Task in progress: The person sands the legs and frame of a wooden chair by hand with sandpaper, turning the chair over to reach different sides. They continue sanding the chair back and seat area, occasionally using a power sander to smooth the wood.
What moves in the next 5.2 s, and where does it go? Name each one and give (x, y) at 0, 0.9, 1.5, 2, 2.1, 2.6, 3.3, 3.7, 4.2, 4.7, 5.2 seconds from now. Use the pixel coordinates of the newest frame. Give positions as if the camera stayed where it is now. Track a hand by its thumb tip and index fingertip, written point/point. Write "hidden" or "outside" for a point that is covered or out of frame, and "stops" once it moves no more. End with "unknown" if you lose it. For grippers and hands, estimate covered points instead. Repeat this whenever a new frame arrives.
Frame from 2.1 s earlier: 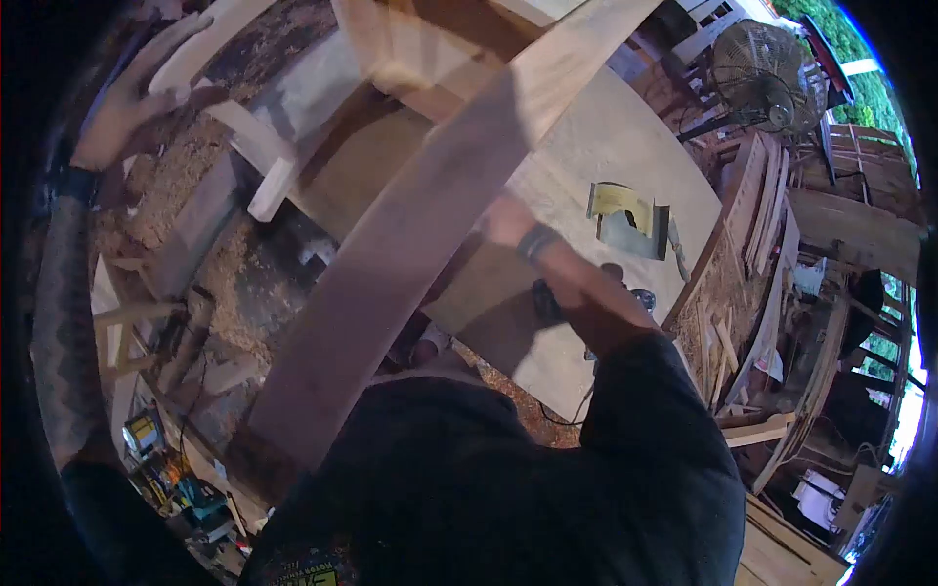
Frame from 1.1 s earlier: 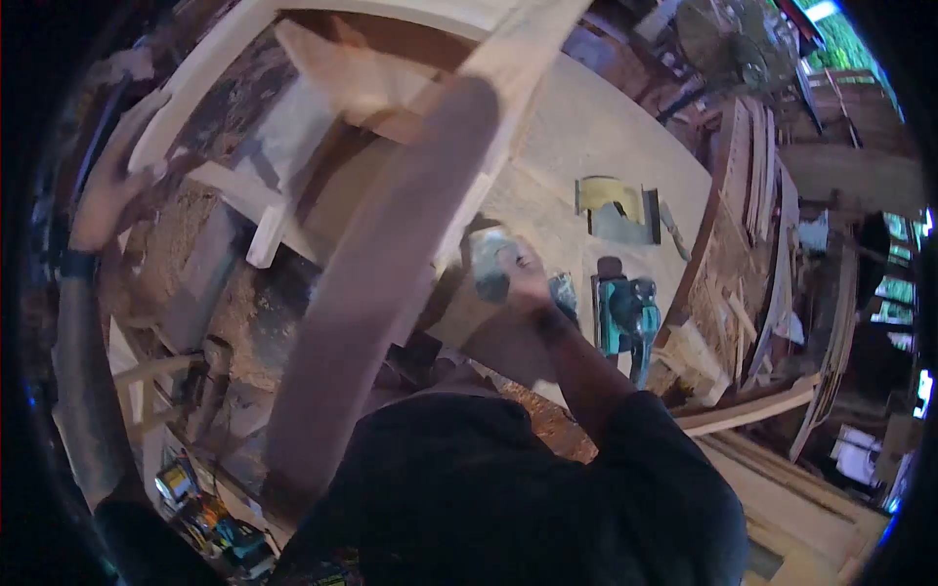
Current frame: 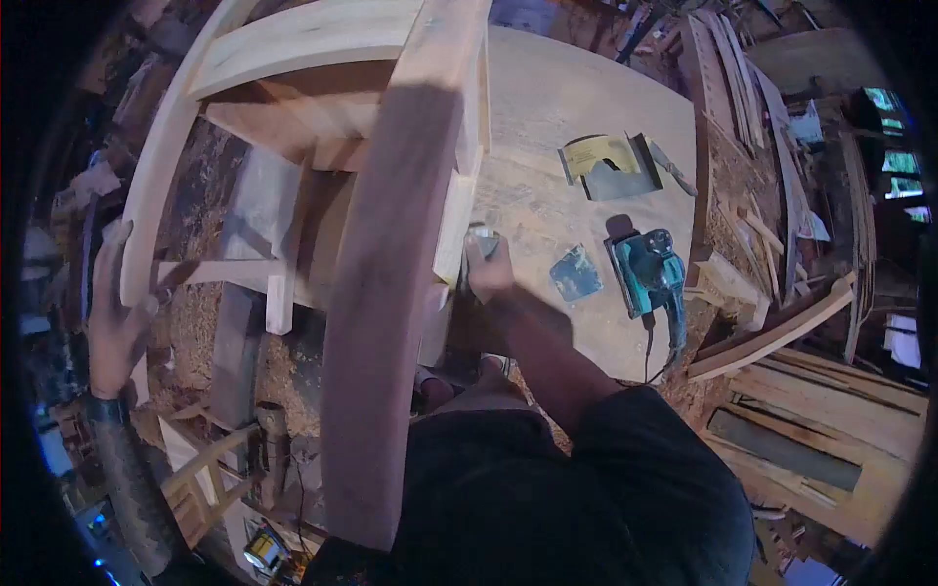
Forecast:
folded grey-green sandpaper: (482, 240) (482, 194) (487, 199) (476, 210) (475, 206) (469, 208) (441, 263) (446, 270) (450, 277) (437, 267) (437, 243)
right hand: (474, 238)/(486, 239) (475, 186)/(497, 191) (481, 186)/(498, 201) (468, 200)/(485, 209) (468, 198)/(485, 205) (456, 209)/(488, 188) (449, 273)/(447, 258) (443, 268)/(436, 259) (442, 278)/(434, 262) (436, 272)/(435, 256) (443, 259)/(448, 241)

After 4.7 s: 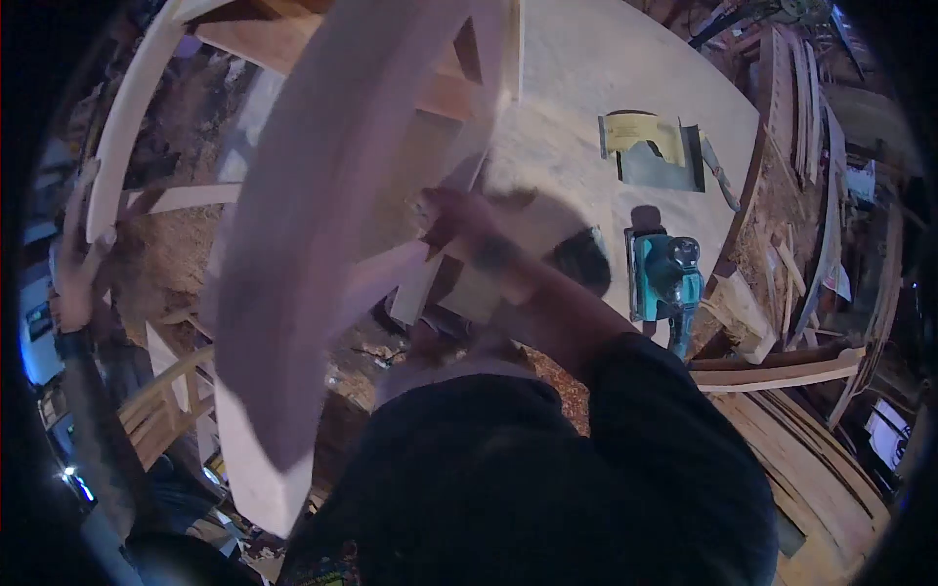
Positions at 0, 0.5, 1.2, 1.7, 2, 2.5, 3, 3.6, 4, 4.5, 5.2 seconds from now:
folded grey-green sandpaper: (428, 220) (435, 191) (460, 172) (479, 158) (458, 248) (455, 253) (452, 264) (452, 268) hidden hidden (397, 277)
left hand: (106, 230)/(92, 171) (105, 231)/(91, 173) (105, 227)/(92, 167) (108, 236)/(92, 171) (117, 265)/(92, 168) (114, 300)/(119, 217) (110, 287)/(122, 224) (112, 278)/(113, 218) (105, 287)/(119, 224) (101, 296)/(112, 219) (99, 294)/(112, 214)
right hand: (425, 225)/(429, 207) (438, 211)/(449, 191) (391, 189)/(390, 167) (474, 169)/(490, 153) (453, 228)/(465, 224) (440, 253)/(454, 262) (438, 264)/(455, 271) (439, 259)/(455, 263) (441, 245)/(459, 249) (435, 335)/(454, 331) (399, 293)/(402, 263)

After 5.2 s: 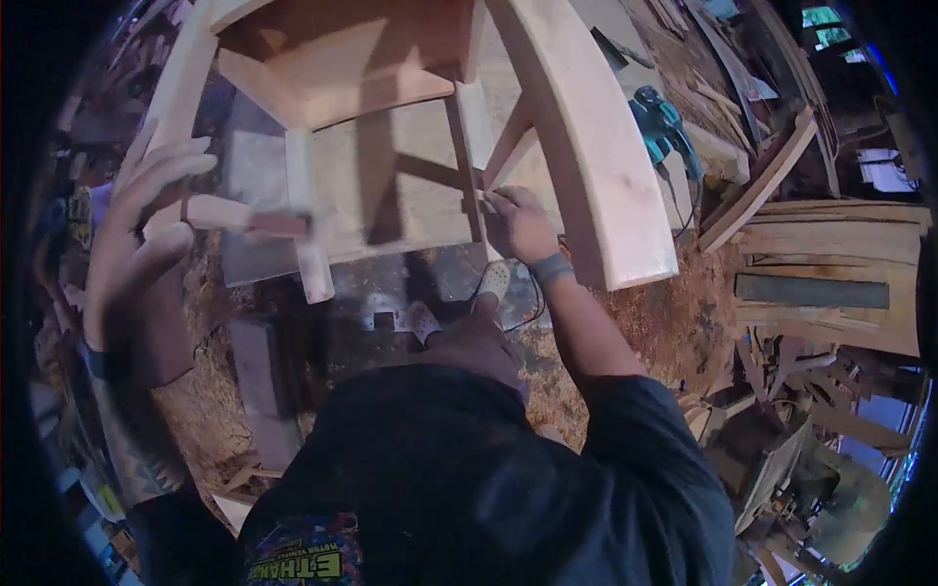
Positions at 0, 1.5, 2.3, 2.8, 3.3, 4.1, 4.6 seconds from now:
folded grey-green sandpaper: (488, 202) (187, 198) (466, 301) (487, 219) (478, 223) (467, 201) (464, 186)
left hand: (187, 242)/(197, 159) (142, 207)/(147, 203) (443, 295)/(439, 280) (477, 210)/(454, 210) (486, 217)/(469, 198) (478, 193)/(461, 201) (477, 186)/(461, 187)
right hand: (496, 216)/(487, 186) (290, 139)/(300, 59) outside outside outside outside outside

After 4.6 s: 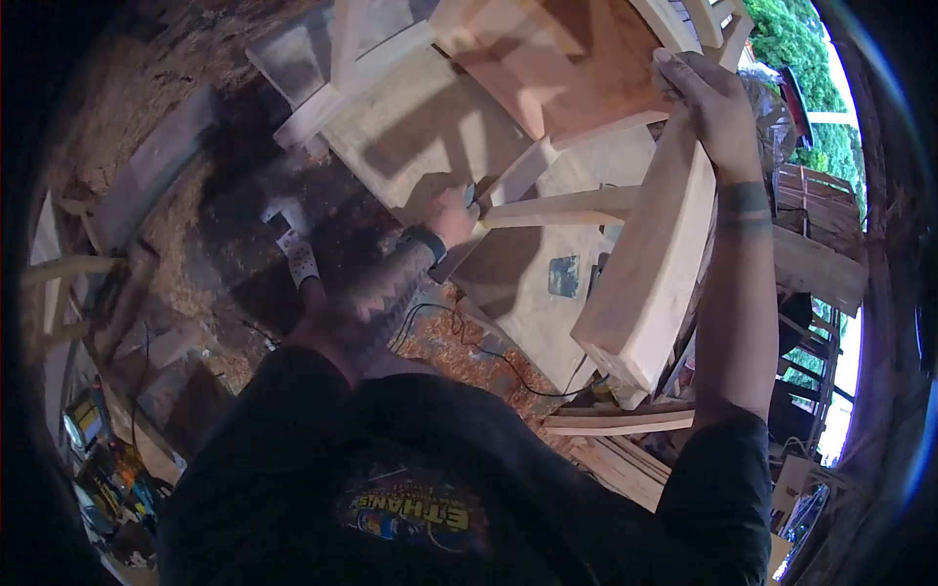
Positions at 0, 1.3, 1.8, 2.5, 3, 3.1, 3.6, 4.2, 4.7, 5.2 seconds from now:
folded grey-green sandpaper: (469, 198) (491, 191) (500, 167) (424, 206) (472, 220) (489, 203) hidden hidden (442, 236) (447, 228)
left hand: (478, 208)/(465, 197) (483, 197)/(474, 185) (512, 173)/(495, 162) (423, 215)/(415, 198) (470, 220)/(478, 210) (483, 207)/(494, 198) (529, 154)/(539, 146) (454, 263)/(455, 244) (452, 250)/(445, 231) (445, 261)/(466, 223)

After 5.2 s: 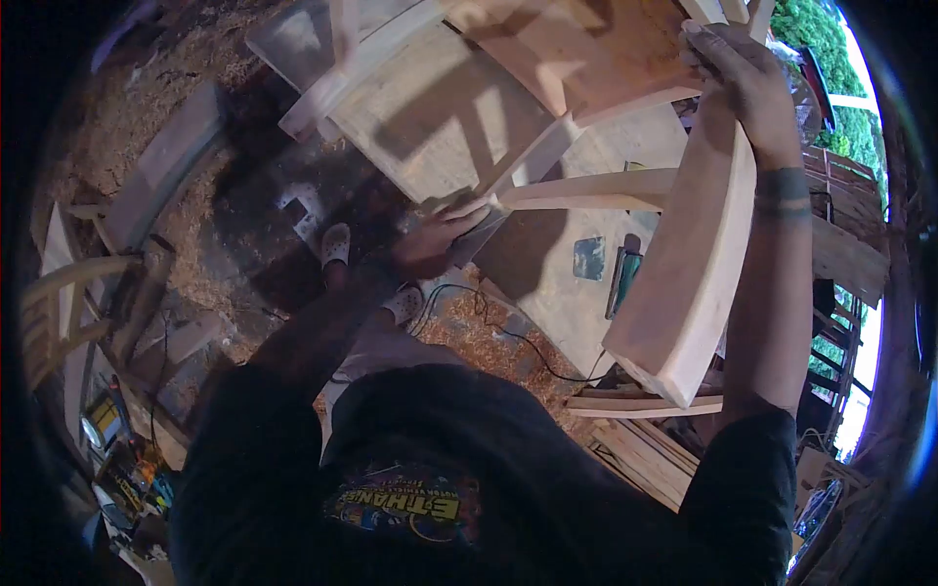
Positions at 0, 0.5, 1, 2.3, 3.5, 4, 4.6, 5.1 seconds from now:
folded grey-green sandpaper: (466, 211) (474, 206) hidden (485, 229) (496, 205) (475, 195) (485, 134) (502, 176)
left hand: (465, 246)/(486, 206) (463, 226)/(494, 204) (462, 256)/(475, 226) (441, 199)/(472, 209) (475, 196)/(495, 209) (461, 211)/(487, 216) (479, 146)/(512, 132) (495, 186)/(491, 174)
right hand: (710, 41)/(691, 31) (705, 44)/(685, 31) (710, 43)/(689, 27) (719, 20)/(723, 53) (725, 31)/(727, 47) (726, 40)/(727, 54) (724, 31)/(722, 44) (724, 31)/(719, 42)

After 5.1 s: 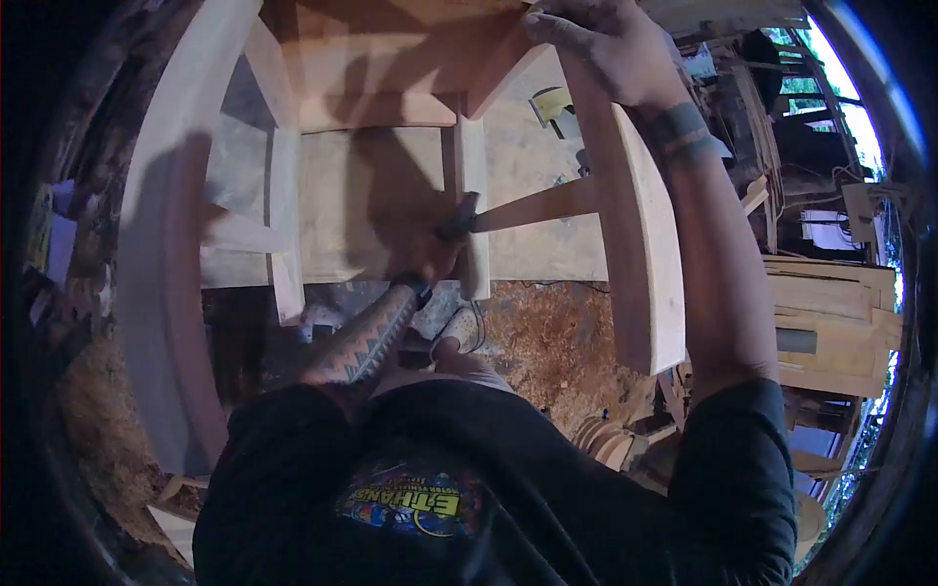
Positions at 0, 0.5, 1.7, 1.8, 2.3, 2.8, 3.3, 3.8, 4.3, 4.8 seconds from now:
folded grey-green sandpaper: (459, 218) (450, 223) (459, 221) (460, 211) (456, 227) (459, 238) (455, 235) (458, 224) (468, 288) (489, 210)
left hand: (462, 233)/(449, 221) (452, 227)/(434, 215) (463, 222)/(443, 211) (462, 219)/(441, 204) (465, 229)/(445, 228) (468, 238)/(446, 234) (465, 234)/(444, 230) (463, 226)/(443, 218) (480, 289)/(465, 286) (493, 224)/(494, 204)
right hand: (543, 19)/(544, 26) (544, 23)/(550, 31) (542, 40)/(543, 29) (542, 41)/(541, 31) (534, 45)/(522, 34) (531, 48)/(526, 46) (533, 49)/(525, 47) (533, 46)/(525, 34) (534, 38)/(530, 35) (529, 37)/(528, 34)

